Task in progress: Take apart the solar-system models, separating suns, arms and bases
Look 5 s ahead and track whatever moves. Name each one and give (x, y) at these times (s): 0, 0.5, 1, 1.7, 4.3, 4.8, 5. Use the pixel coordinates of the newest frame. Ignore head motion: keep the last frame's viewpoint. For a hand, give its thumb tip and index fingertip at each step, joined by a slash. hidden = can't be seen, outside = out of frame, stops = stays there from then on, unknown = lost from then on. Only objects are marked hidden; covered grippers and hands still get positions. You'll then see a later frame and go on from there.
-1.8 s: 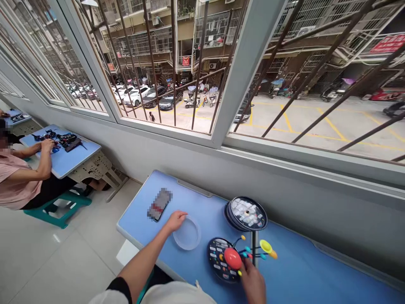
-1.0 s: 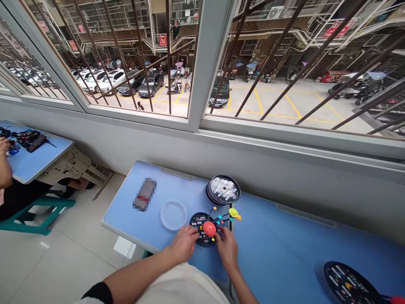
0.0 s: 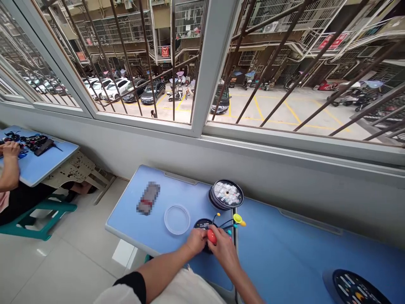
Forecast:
red sun half-shell: (213, 236) (214, 236) (215, 239) (216, 228) hidden hidden hidden
long arm with small orange planet: (215, 217) (219, 220) (223, 226) hidden (226, 226) stops
left hand: (206, 238)/(212, 244) (208, 241)/(213, 244) (212, 244)/(215, 248) (203, 229)/(210, 232) unknown

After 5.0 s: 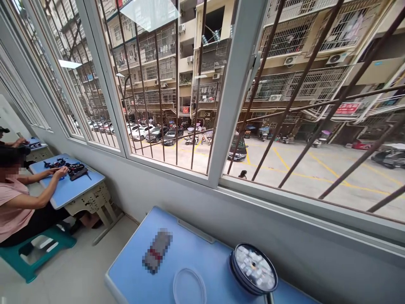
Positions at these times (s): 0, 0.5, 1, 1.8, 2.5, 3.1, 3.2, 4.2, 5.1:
red sun half-shell: hidden outside (186, 301) (184, 295) stops
red sun half-shell: hidden outside (194, 302) (197, 300) stops

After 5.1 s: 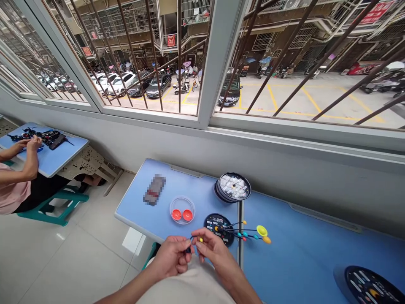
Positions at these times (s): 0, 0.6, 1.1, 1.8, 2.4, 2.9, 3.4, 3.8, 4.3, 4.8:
short arm with small yellow planet: (194, 241) (186, 250) (181, 204) stops
black arm with teal planet: hidden hidden hidden (230, 230) (238, 229) (224, 228) (223, 230) (220, 228) (227, 221) (200, 224)
black arm with small red planet: (237, 236) (237, 236) (237, 236) (237, 236) (247, 234) (233, 229) (234, 235) (229, 230) (230, 216) (210, 220)
left hand: (193, 240)/(191, 250) (190, 246)/(186, 254) (178, 207)/(183, 208) (208, 226)/(212, 225) (229, 229)/(233, 230) (221, 230)/(218, 230) (218, 232)/(213, 233) (221, 235)/(215, 240) (209, 227)/(209, 224) (204, 228)/(197, 235)
right hand: (195, 240)/(191, 237) (205, 219)/(206, 227) (188, 206)/(182, 207) (211, 247)/(207, 250) (217, 235)/(215, 235) (219, 231)/(216, 228) (225, 231)/(224, 230) (215, 229)/(213, 235) (221, 220)/(214, 218) (202, 225)/(194, 225)

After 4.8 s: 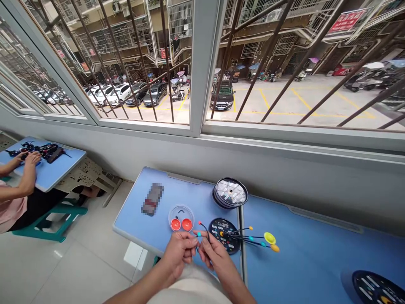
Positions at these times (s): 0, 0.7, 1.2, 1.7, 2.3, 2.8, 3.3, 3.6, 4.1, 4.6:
black arm with teal planet: (196, 235) (179, 230) (180, 211) (177, 212) (177, 212) (177, 212) (177, 212) (177, 212) (177, 212) hidden
black arm with small red planet: (206, 231) (212, 219) (191, 212) (188, 220) (186, 233) (189, 245) (191, 247) (192, 243) (178, 217) (180, 211)
left hand: (201, 239)/(194, 246) (179, 230)/(183, 238) (179, 215)/(182, 214) (188, 214)/(188, 222) (186, 228)/(184, 233) (191, 238)/(189, 244) (195, 244)/(196, 251) (193, 239)/(192, 252) (176, 218)/(179, 219) (176, 215)/(179, 213)
right hand: (199, 236)/(192, 235) (203, 218)/(202, 219) (186, 212)/(182, 209) (185, 225)/(182, 223) (189, 224)/(186, 220) (193, 234)/(189, 233) (193, 234)/(194, 237) (194, 227)/(198, 236) (184, 215)/(186, 217) (183, 214)/(181, 208)

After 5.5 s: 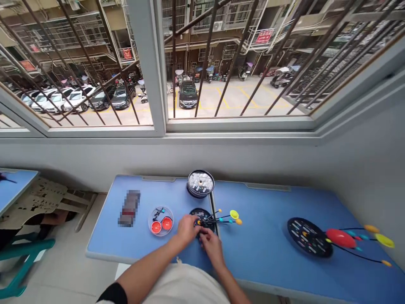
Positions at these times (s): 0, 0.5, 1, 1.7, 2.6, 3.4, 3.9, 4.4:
black arm with blue planet: (213, 221) (213, 219) (206, 227) (211, 221) (175, 236) (159, 211) hidden hidden
left hand: (197, 225)/(199, 221) (204, 222)/(206, 223) (199, 236)/(201, 236) (193, 257)/(187, 259) (174, 236)/(178, 247) (158, 217)/(162, 217) (192, 225)/(194, 222) (206, 222)/(208, 224)
right hand: (199, 234)/(199, 232) (202, 230)/(199, 228) (203, 231)/(201, 230) (205, 219)/(204, 227) (172, 234)/(174, 234) (166, 220)/(162, 215) (199, 237)/(194, 238) unknown

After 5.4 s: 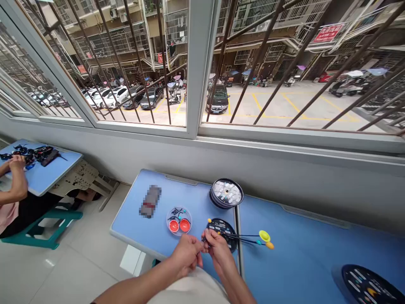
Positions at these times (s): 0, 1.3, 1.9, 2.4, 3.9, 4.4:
long arm with small orange planet: (207, 231) (187, 232) (155, 217) (178, 212) hidden hidden
left hand: (207, 243)/(206, 251) (190, 231)/(187, 242) (155, 219)/(159, 221) (174, 212)/(176, 213) (225, 229)/(228, 231) (217, 251)/(218, 251)
right hand: (204, 228)/(203, 237) (190, 234)/(192, 235) (208, 224)/(208, 229) (186, 217)/(184, 215) (227, 243)/(220, 234) (234, 240)/(228, 239)

